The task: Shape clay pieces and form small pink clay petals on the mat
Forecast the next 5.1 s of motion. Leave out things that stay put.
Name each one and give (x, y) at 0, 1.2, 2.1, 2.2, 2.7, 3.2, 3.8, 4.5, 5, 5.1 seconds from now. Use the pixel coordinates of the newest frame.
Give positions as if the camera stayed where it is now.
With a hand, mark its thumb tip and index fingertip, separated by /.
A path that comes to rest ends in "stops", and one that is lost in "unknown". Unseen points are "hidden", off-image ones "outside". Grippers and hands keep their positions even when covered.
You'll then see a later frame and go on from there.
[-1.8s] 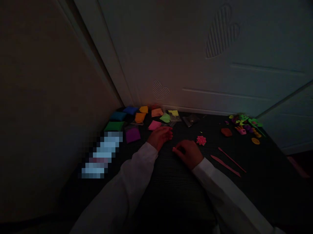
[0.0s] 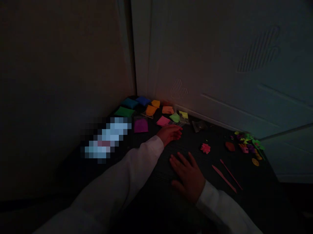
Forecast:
pink plastic clay knife: (224, 178) (224, 178) (224, 178) (224, 178) (224, 178) (224, 178) (222, 176) (192, 162) stops
thin pink clay strip: hidden (172, 157) (180, 155) (181, 155) hidden hidden (181, 155) (183, 156) stops
left hand: (180, 128)/(182, 129) (180, 128)/(182, 129) (180, 128)/(182, 129) (180, 128)/(181, 128) (179, 128)/(181, 129) (179, 128)/(180, 128) (179, 156)/(184, 147) (183, 158)/(183, 157) stops
right hand: (173, 181)/(170, 160) (169, 162)/(173, 154) (173, 182)/(174, 157) (173, 182)/(175, 157) (172, 187)/(171, 162) (170, 184)/(172, 158) (219, 177)/(219, 171) (192, 164)/(190, 159) (189, 167)/(186, 157) (189, 167)/(186, 157)

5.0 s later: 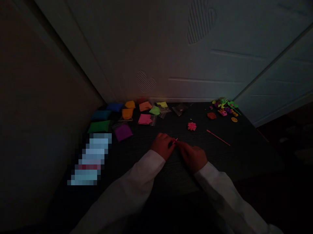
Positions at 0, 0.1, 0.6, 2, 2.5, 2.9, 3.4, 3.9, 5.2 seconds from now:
pink plastic clay knife: (181, 144) (181, 145) (181, 146) (210, 140) (211, 143) stops
thin pink clay strip: (175, 141) (175, 141) (174, 141) (164, 132) (160, 128) (159, 126) (157, 128) (159, 128) (164, 131)
short pink clay piece: hidden hidden hidden (175, 140) (174, 137) (167, 126) stops
left hand: (175, 144)/(175, 142) (175, 144)/(175, 142) (175, 144)/(175, 143) (165, 133)/(164, 128) (163, 130)/(159, 127) (161, 128)/(157, 123) (161, 129)/(156, 122) (162, 130)/(157, 122) (166, 134)/(165, 133)
right hand: (182, 149)/(177, 142) (182, 149)/(177, 142) (181, 149)/(177, 143) (206, 142)/(204, 134) (176, 137)/(173, 136) (168, 127)/(164, 123) (171, 127)/(169, 118) (171, 127)/(169, 118) (169, 137)/(163, 124)

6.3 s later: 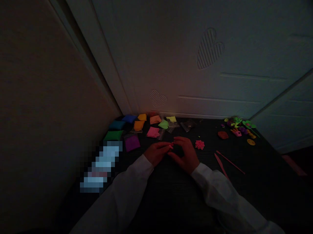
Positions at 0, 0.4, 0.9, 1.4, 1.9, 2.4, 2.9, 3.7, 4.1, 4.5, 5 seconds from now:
thin pink clay strip: (171, 146) (172, 145) (170, 166) (172, 169) (171, 168) (171, 168) (171, 168) hidden hidden (174, 161) hidden
left hand: (170, 148)/(171, 145) (171, 148)/(173, 144) (161, 136)/(164, 136) (155, 131)/(158, 132) (158, 131)/(160, 133) stops
right hand: (171, 155)/(173, 144) (175, 150)/(174, 146) (173, 165)/(173, 164) (175, 177)/(173, 165) (175, 193)/(168, 170) (174, 193)/(166, 171) (174, 190)/(168, 167) (173, 190)/(167, 168) (173, 184)/(168, 165) (173, 179)/(169, 160) (173, 181)/(168, 161)

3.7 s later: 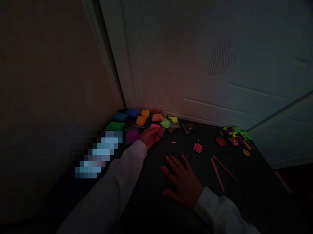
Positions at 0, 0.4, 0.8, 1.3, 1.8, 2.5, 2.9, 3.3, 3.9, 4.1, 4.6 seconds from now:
thin pink clay strip: hidden hidden (172, 160) hidden hidden (170, 158) (173, 154) (176, 150) (171, 163) stops
right hand: (169, 187)/(165, 165) (170, 181)/(166, 162) (170, 176)/(168, 158) (169, 178)/(167, 159) (168, 180)/(167, 160) (168, 178)/(168, 158) (166, 180)/(165, 157) (173, 163)/(176, 148) (175, 164)/(175, 163) (171, 170)/(172, 163) (170, 179)/(168, 159)

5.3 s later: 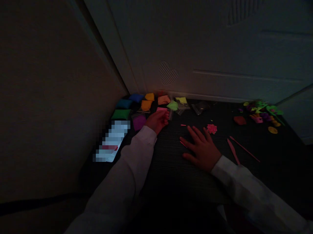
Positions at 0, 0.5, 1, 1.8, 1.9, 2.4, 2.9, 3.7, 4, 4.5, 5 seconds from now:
pink plastic clay knife: (234, 152) (234, 152) (234, 152) (234, 152) (234, 152) (234, 152) (231, 151) (204, 149) (199, 151) (199, 152) (200, 150)
thin pink clay strip: (182, 142) hidden hidden (184, 143) (184, 143) (183, 144) (184, 145) (191, 146) (193, 145) stops
left hand: (165, 112)/(167, 113) (166, 112)/(167, 113) (166, 112)/(168, 113) (166, 113)/(168, 113) (166, 113)/(168, 113) (175, 124)/(175, 122) (182, 144)/(182, 142) (191, 148)/(190, 145) stops
right hand: (182, 158)/(180, 141) (183, 162)/(179, 143) (183, 162)/(179, 143) (182, 163)/(179, 143) (181, 166)/(177, 145) (198, 145)/(200, 131) (232, 153)/(232, 151) (206, 156)/(204, 150) (200, 157)/(197, 151) stops

